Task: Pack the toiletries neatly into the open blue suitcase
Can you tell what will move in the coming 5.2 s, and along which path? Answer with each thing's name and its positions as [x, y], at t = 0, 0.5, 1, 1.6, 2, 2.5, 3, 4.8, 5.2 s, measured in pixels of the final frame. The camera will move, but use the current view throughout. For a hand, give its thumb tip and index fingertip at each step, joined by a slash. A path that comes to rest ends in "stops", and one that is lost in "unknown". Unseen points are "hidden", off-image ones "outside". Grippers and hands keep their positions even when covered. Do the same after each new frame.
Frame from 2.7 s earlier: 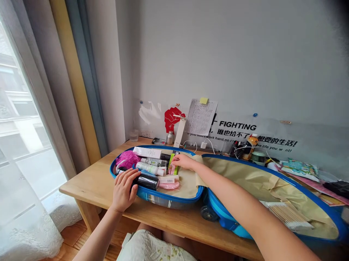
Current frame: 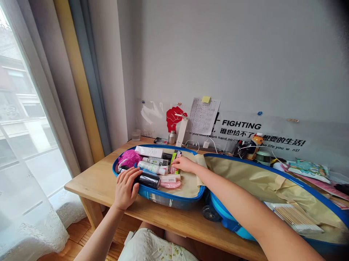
right hand: [171, 166]/[171, 167] [171, 157]/[172, 157] [172, 159]/[174, 162] [170, 165]/[173, 165] [171, 164]/[173, 164] [175, 165]/[171, 166] [175, 168]/[171, 172] [172, 162]/[171, 164] [173, 171]/[175, 178]

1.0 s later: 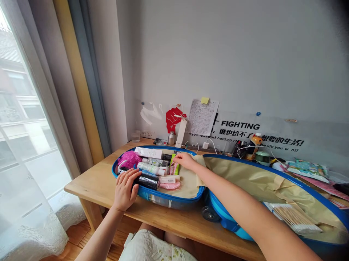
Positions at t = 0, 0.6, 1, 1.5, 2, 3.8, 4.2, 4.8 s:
right hand: [171, 159]/[174, 162] [170, 165]/[173, 166] [170, 165]/[172, 164] [174, 166]/[170, 167] [174, 169]/[171, 173] [171, 163]/[170, 165] [172, 172]/[174, 179] [172, 165]/[171, 171]

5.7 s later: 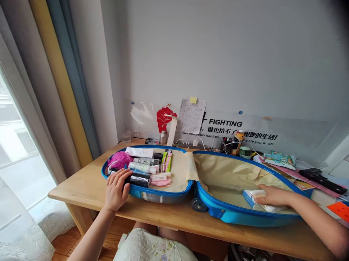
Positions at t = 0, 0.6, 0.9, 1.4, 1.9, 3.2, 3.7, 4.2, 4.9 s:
pack of cotton swabs: [267, 200] [179, 159] [166, 165] stops
small white and blue box: [253, 199] [253, 199] [253, 199] [255, 200] [256, 200] [164, 161] stops
left hand: [128, 182]/[132, 171] [129, 182]/[133, 171] [128, 182]/[133, 172] [128, 182]/[133, 172] [128, 182]/[133, 172] [129, 182]/[133, 172] [129, 182]/[133, 172] [129, 181]/[133, 170] [167, 193]/[173, 188]
right hand: [253, 196]/[244, 175] [180, 167]/[179, 156] [167, 171]/[164, 164] [179, 152]/[177, 148] [244, 193]/[247, 187] [168, 170]/[165, 159] [166, 172]/[164, 161] [204, 172]/[201, 169] [237, 211]/[240, 211]

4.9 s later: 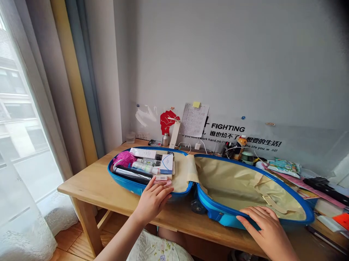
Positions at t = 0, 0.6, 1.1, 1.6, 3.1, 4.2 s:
open blue suitcase: [200, 184] [184, 179] [165, 176] [161, 177] [166, 176] [166, 176]
small white and blue box: [167, 164] [167, 164] [167, 164] [167, 164] [186, 160] [220, 196]
left hand: [168, 193]/[174, 189] [146, 187]/[152, 185] [122, 180]/[128, 179] [123, 180]/[127, 180] [179, 169]/[183, 152] [218, 193]/[210, 196]
right hand: [236, 214]/[239, 215] [210, 208]/[213, 208] [185, 197]/[182, 197] [241, 208]/[233, 195] [244, 207]/[234, 194] [245, 207]/[234, 196]

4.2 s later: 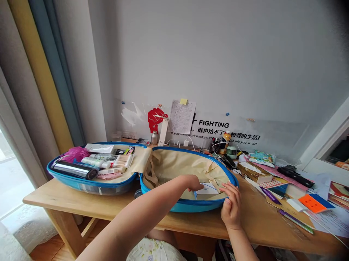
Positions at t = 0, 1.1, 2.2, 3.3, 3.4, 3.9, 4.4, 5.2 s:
long white carton: [100, 149] hidden [103, 149] [134, 129] [160, 135] [183, 180] [179, 180] [177, 184]

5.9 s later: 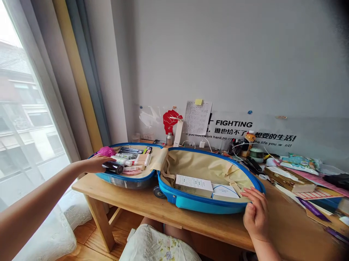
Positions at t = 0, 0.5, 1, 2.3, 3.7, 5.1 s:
pack of cotton swabs: [143, 159] [143, 159] [143, 159] [143, 159] [144, 160] [219, 173]
glossy black cylindrical bottle: [111, 167] [111, 166] [143, 151] [199, 193] [195, 193] [195, 193]
left hand: [102, 169]/[114, 162] [102, 169]/[115, 162] [143, 160]/[144, 150] [196, 199]/[196, 189] [154, 159]/[145, 150] [213, 185]/[218, 161]

